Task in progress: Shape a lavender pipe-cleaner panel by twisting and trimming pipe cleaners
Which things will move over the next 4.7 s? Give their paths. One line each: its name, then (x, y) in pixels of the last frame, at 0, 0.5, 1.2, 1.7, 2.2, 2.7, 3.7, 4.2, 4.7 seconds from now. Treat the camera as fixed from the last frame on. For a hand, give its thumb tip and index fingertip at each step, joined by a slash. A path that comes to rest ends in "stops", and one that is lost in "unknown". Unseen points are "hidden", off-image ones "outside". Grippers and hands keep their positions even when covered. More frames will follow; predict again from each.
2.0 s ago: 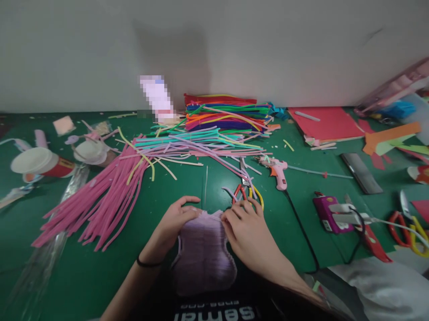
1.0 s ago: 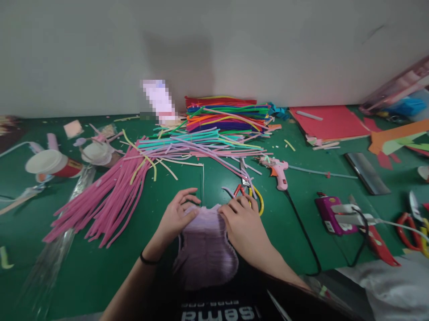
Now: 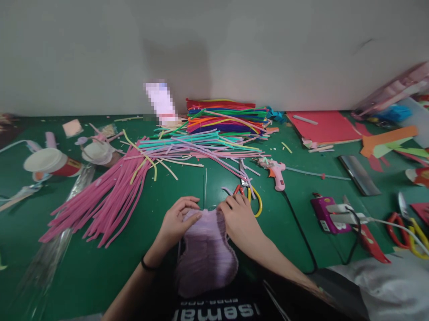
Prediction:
left hand: (201, 214)/(199, 211) (199, 212)/(202, 213) (199, 216)/(202, 210) (199, 223)/(209, 219) (197, 227)/(205, 216) (197, 221)/(202, 214) (197, 213)/(202, 213) (195, 216)/(204, 211) (200, 215)/(204, 213)
right hand: (227, 215)/(220, 211) (223, 215)/(216, 212) (221, 219)/(210, 215) (219, 220)/(210, 216) (214, 222)/(204, 218) (212, 221)/(203, 215) (203, 219)/(199, 214) stops

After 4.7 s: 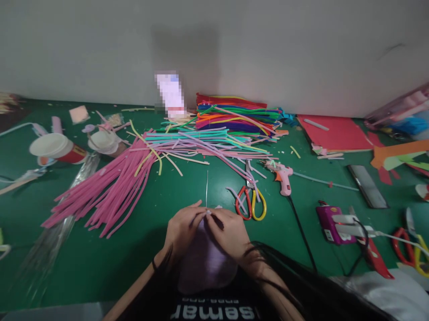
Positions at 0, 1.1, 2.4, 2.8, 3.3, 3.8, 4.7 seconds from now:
left hand: (203, 213)/(207, 211) (193, 217)/(197, 217) (208, 212)/(208, 209) (208, 213)/(209, 210) (208, 215)/(207, 213) (206, 214)/(207, 211) (205, 217)/(206, 209)
right hand: (209, 216)/(204, 213) (213, 217)/(208, 216) (214, 211)/(219, 202) (210, 215)/(214, 202) (212, 213)/(216, 207) (209, 212)/(212, 210) (207, 212)/(211, 208)

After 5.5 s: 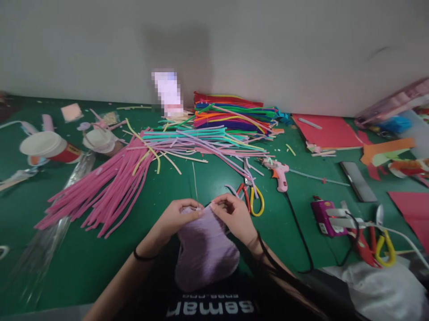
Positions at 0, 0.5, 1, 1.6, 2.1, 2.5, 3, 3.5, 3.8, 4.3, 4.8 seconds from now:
left hand: (205, 212)/(204, 213) (207, 210)/(205, 214) (209, 215)/(207, 215) (208, 216)/(209, 209) (194, 208)/(195, 208) (198, 208)/(199, 210) (203, 210)/(203, 210) (203, 208)/(202, 202) (196, 200)/(201, 207) (195, 207)/(194, 208) (193, 202)/(198, 206)
right hand: (211, 206)/(212, 205) (217, 210)/(212, 207) (216, 210)/(214, 209) (217, 208)/(217, 209) (213, 208)/(217, 207) (209, 209)/(217, 208) (209, 210)/(216, 208) (208, 211)/(215, 208) (208, 210)/(211, 209) (208, 214)/(209, 213) (207, 214)/(208, 213)

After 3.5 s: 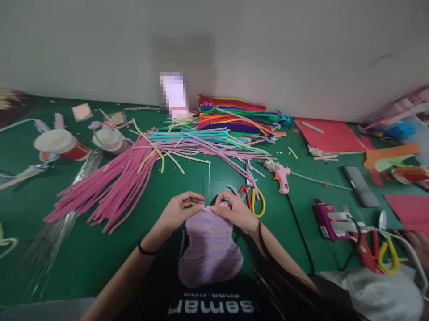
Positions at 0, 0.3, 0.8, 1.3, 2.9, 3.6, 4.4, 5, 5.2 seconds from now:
lavender pipe-cleaner panel: (209, 246) (208, 246) (208, 247) (207, 247) (193, 219) (201, 231) stops
left hand: (205, 207)/(204, 201) (199, 199)/(204, 206) (198, 206)/(196, 207) (196, 201)/(200, 205) unknown
right hand: (210, 210)/(217, 208) (210, 209)/(213, 208) (210, 213)/(211, 212) (209, 213)/(210, 213) (220, 189)/(219, 193) (216, 194)/(212, 200) (218, 197)/(214, 196) (213, 200)/(215, 206) (216, 198)/(216, 204)

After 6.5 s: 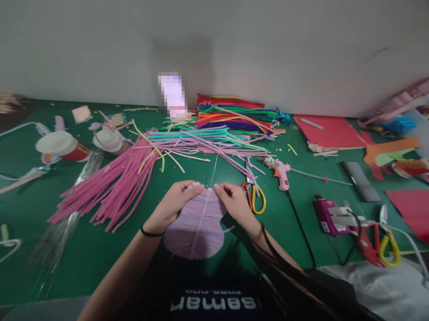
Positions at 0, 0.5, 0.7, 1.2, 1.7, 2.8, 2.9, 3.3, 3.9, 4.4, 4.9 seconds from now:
lavender pipe-cleaner panel: (197, 223) (198, 225) (198, 224) (199, 226) (201, 228) (200, 231) (200, 236) (234, 206) (231, 221) (203, 239) (203, 243)
lavender pipe-cleaner scrap: (229, 229) (229, 229) (229, 229) (229, 229) (229, 229) (229, 229) (229, 229) (229, 229) (229, 229) (229, 229) (231, 210)
longer lavender pipe-cleaner scrap: hidden hidden hidden hidden hidden hidden hidden (191, 227) (176, 213) hidden hidden
lavender pipe-cleaner scrap: hidden hidden hidden hidden hidden hidden hidden (197, 223) (184, 206) hidden hidden
left hand: (207, 189)/(202, 194) (210, 195)/(205, 196) (210, 195)/(206, 195) (210, 194)/(202, 199) (204, 189)/(202, 194) (199, 192)/(200, 194) (199, 193)/(201, 194) (194, 242)/(191, 230) (176, 206)/(178, 201) (191, 207)/(189, 203) (188, 207)/(189, 204)
right hand: (215, 186)/(219, 198) (212, 187)/(218, 200) (213, 188)/(218, 200) (213, 188)/(212, 188) (210, 190)/(210, 195) (207, 196)/(205, 197) (206, 201)/(204, 198) (251, 178)/(252, 178) (244, 191)/(244, 190) (253, 197)/(249, 192) (238, 212)/(235, 212)

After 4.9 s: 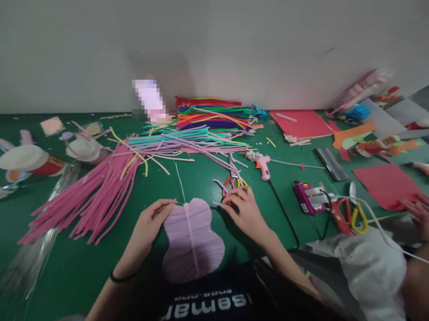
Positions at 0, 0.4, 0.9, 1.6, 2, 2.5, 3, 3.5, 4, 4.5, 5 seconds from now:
short lavender pipe cleaner: (240, 163) (240, 163) (240, 163) (240, 164) (248, 154) (215, 193) (219, 204) (209, 197) (195, 210) (198, 212) (196, 204)
left hand: (174, 207)/(176, 205) (182, 203)/(182, 205) (185, 201)/(183, 206) (186, 200)/(183, 206) (187, 200)/(184, 205) (195, 205)/(184, 207) (195, 207)/(192, 203) (186, 205)/(190, 199) (187, 202)/(187, 196) (191, 203)/(194, 202) (194, 205)/(195, 203)
right hand: (223, 205)/(221, 206) (239, 182)/(236, 182) (234, 185)/(234, 183) (248, 169)/(247, 170) (261, 163)/(261, 163) (236, 195)/(235, 197) (233, 181)/(237, 184) (221, 192)/(223, 191) (200, 219)/(195, 211) (203, 217)/(201, 213) (206, 202)/(203, 202)

